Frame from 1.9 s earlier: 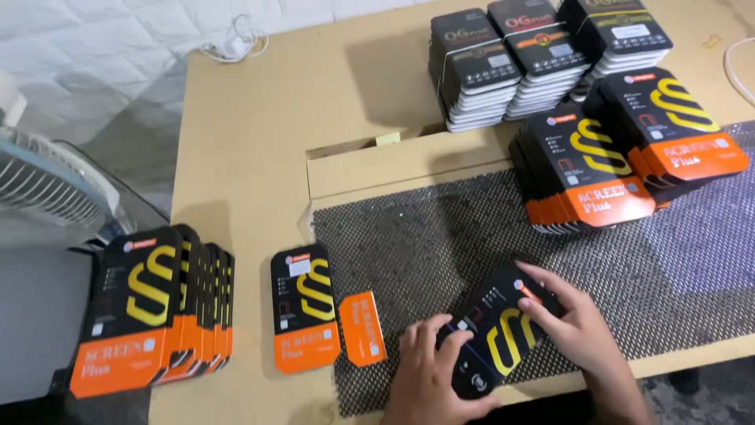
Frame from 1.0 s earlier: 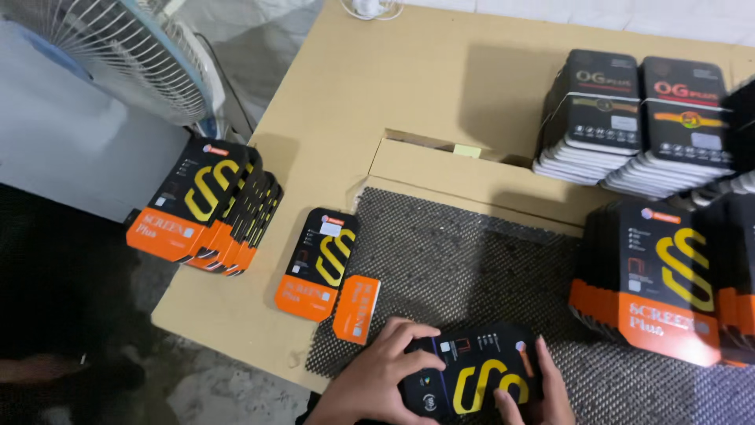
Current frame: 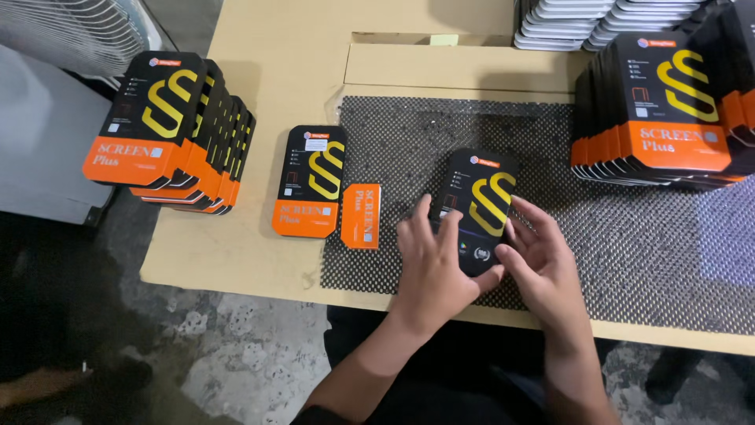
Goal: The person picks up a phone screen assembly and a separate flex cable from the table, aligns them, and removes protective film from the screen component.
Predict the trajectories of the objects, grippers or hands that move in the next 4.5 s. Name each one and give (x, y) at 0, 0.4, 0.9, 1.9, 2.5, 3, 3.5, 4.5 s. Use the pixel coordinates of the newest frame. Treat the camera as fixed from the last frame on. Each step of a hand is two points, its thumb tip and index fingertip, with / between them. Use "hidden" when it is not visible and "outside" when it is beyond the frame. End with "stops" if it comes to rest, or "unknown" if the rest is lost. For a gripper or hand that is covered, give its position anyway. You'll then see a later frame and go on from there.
black tin box base: (474, 215) (482, 264) (482, 298) (468, 307) (457, 320) stops
black tin lid with yellow logo and silver inside: (475, 210) (486, 218) (480, 226) (410, 226) (407, 233) stops
phone screen assembly with orange back and flex cable: hidden hidden hidden (475, 221) (475, 221) (478, 225) (481, 220) (500, 233)
clear printed protective film: hidden hidden hidden (475, 221) (475, 221) (478, 225) (481, 220) (500, 233)
left hand: (504, 272)/(457, 217) (517, 281)/(472, 220) (518, 282)/(476, 220) (388, 253)/(381, 211) (400, 270)/(378, 229) (479, 291)/(476, 275) (472, 285)/(472, 282) (478, 292)/(484, 283)
right hand: (493, 250)/(514, 198) (500, 251)/(522, 205) (508, 252)/(526, 212) (507, 249)/(513, 228) (501, 255)/(505, 236) (493, 188)/(502, 181) (505, 151)/(511, 158) (529, 176)/(539, 158)

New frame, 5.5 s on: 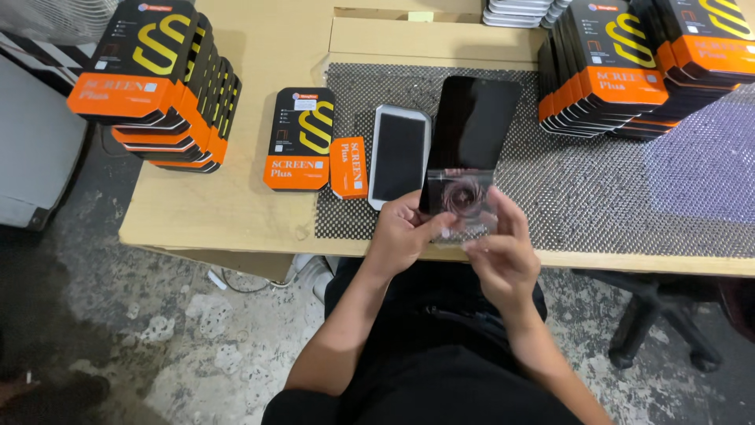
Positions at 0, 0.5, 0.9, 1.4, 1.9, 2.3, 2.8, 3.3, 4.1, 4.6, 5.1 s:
phone screen assembly with orange back and flex cable: (470, 148) (461, 146) (466, 145) (493, 182) (463, 182) (464, 179) (466, 179) (469, 187) (472, 186) (471, 188) (469, 196)
clear printed protective film: (461, 201) (468, 263) (472, 270) (508, 217) (474, 205) (479, 211) (475, 213) (472, 217) (473, 218) (474, 219) (468, 212)
left hand: (457, 219)/(452, 206) (453, 217)/(455, 202) (450, 216)/(453, 193) (446, 227)/(452, 223) (428, 226)/(430, 201) (426, 220)/(419, 179) (417, 211)/(408, 169) (412, 212)/(404, 172) (408, 210)/(403, 174) (408, 211)/(406, 178) (408, 214)/(408, 188)
right hand: (467, 249)/(471, 250) (490, 314)/(487, 315) (504, 321)/(504, 326) (585, 209)/(582, 214) (548, 201)/(547, 204) (552, 209)/(552, 212) (545, 214)/(546, 218) (536, 228)/(538, 224) (536, 233)/(538, 231) (537, 233)/(539, 230) (534, 226)/(537, 223)

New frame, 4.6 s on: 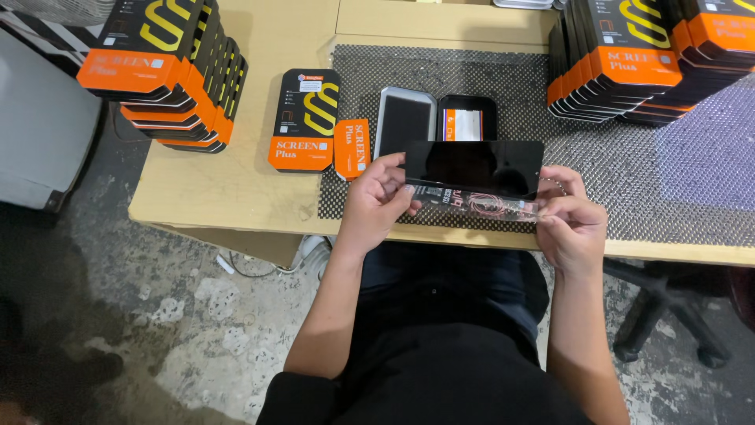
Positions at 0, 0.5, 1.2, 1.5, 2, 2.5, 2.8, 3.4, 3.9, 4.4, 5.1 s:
phone screen assembly with orange back and flex cable: (474, 170) (471, 177) (466, 193) (463, 198) (470, 198) (477, 198) (478, 200) (477, 206) (477, 207) (483, 195) (480, 197)
left hand: (410, 193)/(409, 159) (410, 195)/(410, 169) (407, 181)/(410, 184) (408, 187)/(418, 173) (415, 189)/(423, 168) (424, 189)/(433, 168) (422, 187)/(432, 172) (422, 191)/(423, 189) stops
right hand: (539, 216)/(542, 213) (537, 209)/(541, 207) (530, 199)/(538, 191) (529, 203)/(535, 197) (539, 191)/(539, 191) (551, 185)/(551, 188) (556, 184)/(557, 187) (555, 184)/(558, 187) (554, 190)/(558, 195) (561, 191)/(560, 198) (563, 212)/(557, 217)

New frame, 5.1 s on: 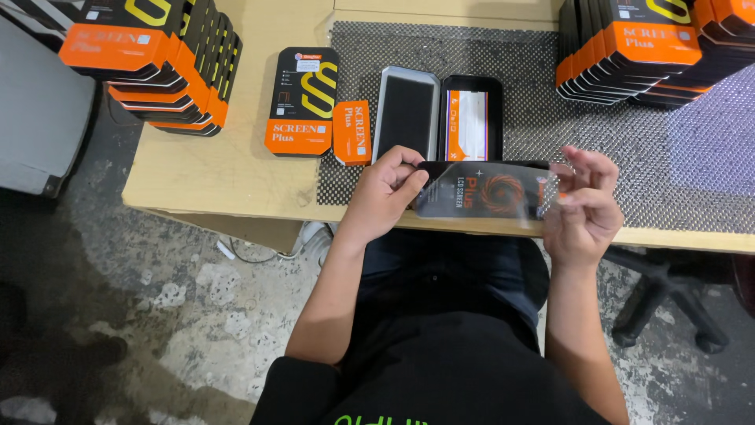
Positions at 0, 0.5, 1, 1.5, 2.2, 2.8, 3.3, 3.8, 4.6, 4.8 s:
phone screen assembly with orange back and flex cable: (484, 184) (483, 182) (474, 157) (477, 149) (469, 144) (520, 134) (477, 137) (441, 125) (464, 136) (468, 138)
clear printed protective film: (486, 194) (485, 188) (477, 157) (480, 148) (471, 142) (520, 134) hidden hidden hidden hidden
left hand: (426, 174)/(423, 173) (421, 172)/(420, 169) (415, 167)/(412, 156) (416, 170)/(412, 156) (411, 168)/(406, 157) (468, 174)/(459, 146) (489, 191)/(482, 135) (451, 175)/(454, 137) (474, 212)/(485, 147) (476, 207)/(488, 147)
right hand: (570, 199)/(563, 205) (578, 185)/(581, 196) (536, 213)/(533, 208) (451, 232)/(452, 166) (542, 186)/(558, 130) (500, 178)/(491, 162) (480, 200)/(483, 145) (470, 205)/(476, 175) (472, 208)/(477, 223) (470, 204)/(475, 221)

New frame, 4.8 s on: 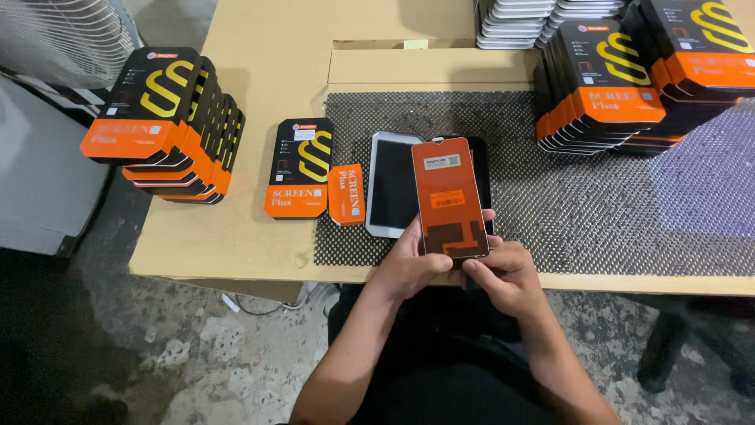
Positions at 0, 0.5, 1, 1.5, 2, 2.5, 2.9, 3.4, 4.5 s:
phone screen assembly with orange back and flex cable: (449, 199) (446, 193) (441, 193) (439, 197) stops
left hand: (461, 266)/(468, 208) (453, 224)/(463, 200) (454, 227)/(460, 199) (449, 224)/(453, 205) (447, 231)/(455, 208) (434, 229)/(442, 201) (433, 232)/(454, 200) (433, 231)/(457, 203) (435, 232)/(448, 201)
right hand: (457, 262)/(464, 277) (459, 253)/(471, 279) (437, 259)/(471, 268) (455, 255)/(462, 284) (460, 260)/(456, 287) (450, 281)/(451, 284) (469, 333)/(467, 308) (474, 361)/(466, 348) (468, 314)/(467, 294)

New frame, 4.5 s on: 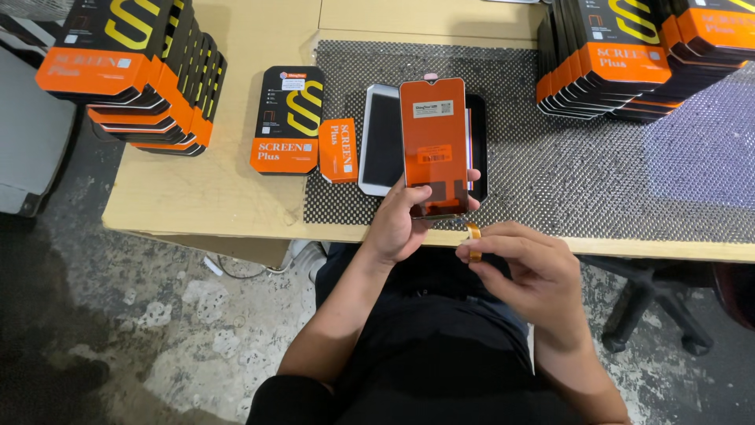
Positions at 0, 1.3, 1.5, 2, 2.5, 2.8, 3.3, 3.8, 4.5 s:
phone screen assembly with orange back and flex cable: (434, 148) (451, 153) (446, 151) (428, 147) (431, 146) (431, 145) (435, 148) (445, 162) (460, 176)
left hand: (432, 186)/(447, 154) (455, 210)/(464, 179) (448, 214)/(454, 177) (441, 196)/(430, 153) (443, 201)/(422, 147) (450, 201)/(427, 139) (452, 211)/(427, 141) (459, 222)/(440, 165) (459, 243)/(453, 177)
right hand: (465, 265)/(465, 245) (444, 214)/(459, 166) (440, 225)/(459, 169) (429, 211)/(465, 147) (446, 210)/(470, 158) (458, 209)/(468, 167) (469, 216)/(472, 171) (486, 207)/(464, 187) (483, 213)/(470, 194)

